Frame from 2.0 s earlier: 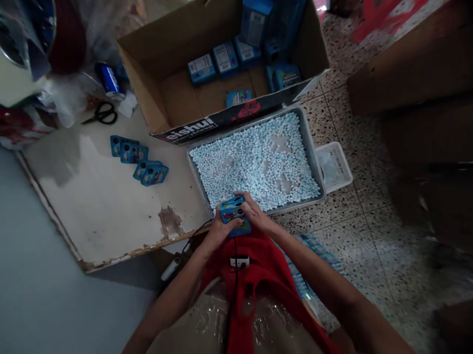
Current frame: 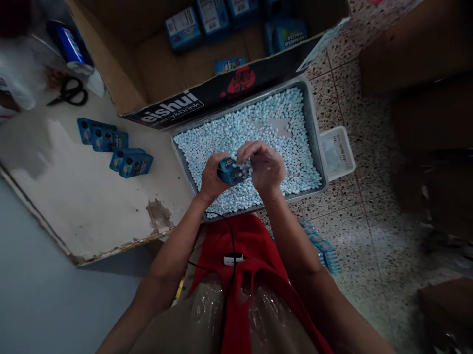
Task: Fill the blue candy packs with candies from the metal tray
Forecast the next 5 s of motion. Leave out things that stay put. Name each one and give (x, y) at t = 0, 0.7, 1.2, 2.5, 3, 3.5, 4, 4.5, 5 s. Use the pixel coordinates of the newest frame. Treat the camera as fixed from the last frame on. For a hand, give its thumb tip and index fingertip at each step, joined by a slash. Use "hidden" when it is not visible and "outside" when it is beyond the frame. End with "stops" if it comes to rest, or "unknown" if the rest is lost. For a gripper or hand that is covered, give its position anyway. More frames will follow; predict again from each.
blue candy pack: (230, 166) (208, 140) (235, 148) (218, 160) (214, 140) (230, 133) (214, 154) (214, 160) (207, 153)
blue candy pack: (235, 174) (216, 150) (243, 157) (222, 169) (222, 149) (240, 144) (217, 165) (220, 171) (215, 164)
left hand: (244, 184)/(229, 160) (228, 154)/(202, 138) (251, 162)/(236, 151) (229, 177)/(213, 154) (231, 153)/(206, 139) (245, 149)/(227, 138) (226, 178)/(212, 151) (226, 179)/(210, 153) (224, 175)/(203, 151)
right hand: (269, 145)/(244, 162) (251, 173)/(266, 167) (269, 161)/(261, 151) (256, 156)/(226, 158) (260, 131)/(266, 120) (264, 148)/(258, 149) (257, 137)/(234, 136) (245, 128)/(230, 142) (230, 162)/(224, 154)

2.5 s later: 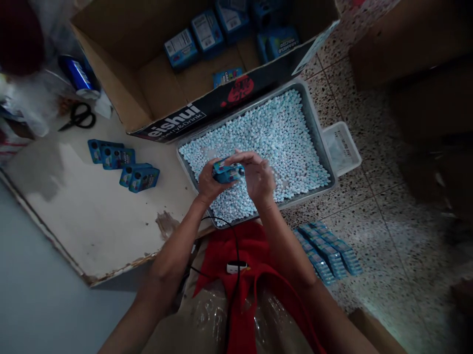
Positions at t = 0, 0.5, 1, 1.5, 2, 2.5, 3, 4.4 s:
blue candy pack: (224, 166) (217, 146) (233, 138) (219, 160) (220, 166) (212, 160) (207, 169) (228, 169)
blue candy pack: (228, 174) (226, 155) (244, 147) (223, 171) (227, 176) (220, 170) (218, 178) (233, 179)
left hand: (236, 182)/(218, 160) (235, 158)/(210, 147) (250, 152)/(230, 143) (233, 182)/(218, 157) (233, 184)/(215, 160) (231, 180)/(209, 158) (230, 190)/(205, 167) (239, 182)/(226, 162)
right hand: (264, 158)/(234, 163) (262, 134)/(266, 123) (268, 149)/(262, 152) (263, 139)/(239, 140) (251, 131)/(236, 147) (238, 166)/(231, 159) (224, 184)/(224, 173) (260, 147)/(252, 158)

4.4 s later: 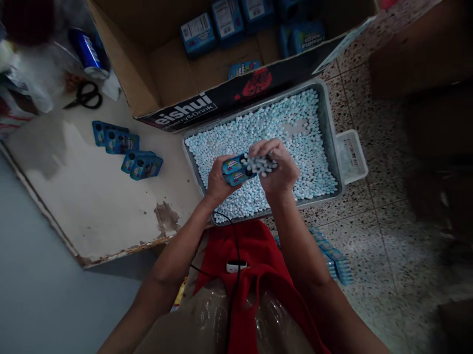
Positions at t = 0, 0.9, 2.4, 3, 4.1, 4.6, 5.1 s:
blue candy pack: (234, 165) (235, 165) (105, 166) stops
blue candy pack: (239, 176) (238, 177) (89, 167) stops
blue candy pack: (244, 69) (244, 69) (244, 69) (231, 56) (231, 162) (224, 177) hidden
blue candy pack: outside outside outside outside (251, 166) (232, 173) hidden
left hand: (244, 181)/(234, 158) (244, 184)/(231, 160) (74, 174)/(3, 178) (225, 83)/(228, 50) (235, 202)/(232, 144) (227, 189)/(232, 156) unknown
right hand: (275, 145)/(263, 157) (268, 162)/(260, 162) (258, 0)/outside outside (259, 172)/(258, 179) (232, 182)/(231, 196) (271, 116)/(273, 107)

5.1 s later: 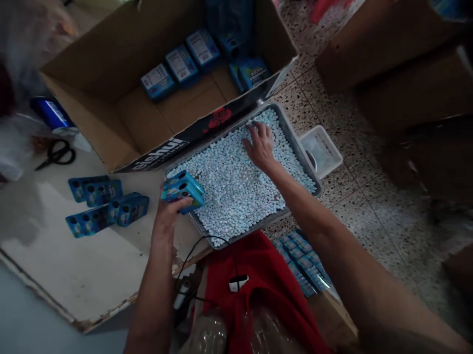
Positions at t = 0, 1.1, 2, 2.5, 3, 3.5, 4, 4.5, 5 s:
blue candy pack: hidden (218, 189) (220, 184) (223, 189) (223, 188) (202, 179) (224, 167) (221, 181) (217, 184)
blue candy pack: hidden (216, 200) (223, 196) (227, 200) (227, 198) (208, 189) (229, 178) (224, 195) (220, 196)
right hand: (244, 140)/(244, 131) (251, 180)/(252, 168) (270, 168)/(256, 171) (279, 169)/(256, 159) (267, 170)/(247, 190) (264, 178)/(251, 174) (246, 159)/(238, 156) (262, 160)/(249, 163) (263, 171)/(244, 176)

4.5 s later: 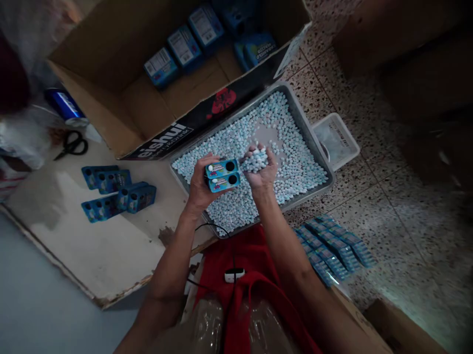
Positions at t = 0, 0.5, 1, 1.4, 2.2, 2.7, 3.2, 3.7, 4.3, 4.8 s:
blue candy pack: (222, 168) (221, 170) (217, 164) (208, 173) (217, 176) (220, 171) (211, 178) (212, 174) (221, 177) (114, 254)
blue candy pack: (225, 182) (224, 183) (221, 176) (214, 185) (221, 187) (221, 184) (212, 192) (215, 186) (222, 190) (127, 253)
left hand: (236, 194)/(219, 164) (237, 192)/(218, 168) (230, 188)/(210, 163) (220, 195)/(200, 173) (227, 196)/(208, 175) (225, 200)/(211, 172) (216, 207)/(203, 177) (221, 199)/(201, 176) (218, 205)/(203, 178) (130, 254)/(116, 244)
right hand: (265, 146)/(252, 150) (264, 152)/(244, 159) (241, 179)/(230, 168) (231, 202)/(230, 182) (229, 175)/(213, 183) (254, 179)/(253, 165) (217, 165)/(222, 148) (238, 166)/(234, 171) (233, 181)/(236, 179) (224, 158)/(231, 148)

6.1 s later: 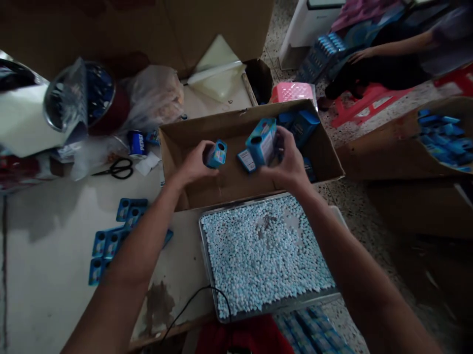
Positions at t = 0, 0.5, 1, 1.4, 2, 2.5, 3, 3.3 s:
blue candy pack: (216, 154) (223, 224) (234, 234) (232, 246) (215, 240) (247, 248) (277, 251) (256, 248)
blue candy pack: (262, 142) (261, 224) (259, 247) (241, 256) (219, 250) (247, 261) (273, 265) (255, 257)
left hand: (218, 172)/(215, 147) (245, 262)/(226, 213) (241, 255)/(238, 236) (253, 273)/(235, 249) (225, 259)/(219, 242) (258, 275)/(249, 244) (288, 285)/(278, 251) (261, 274)/(254, 243)
right hand: (257, 167)/(270, 130) (272, 260)/(264, 218) (277, 268)/(264, 245) (252, 271)/(250, 254) (237, 235)/(231, 227) (275, 247)/(274, 232) unknown

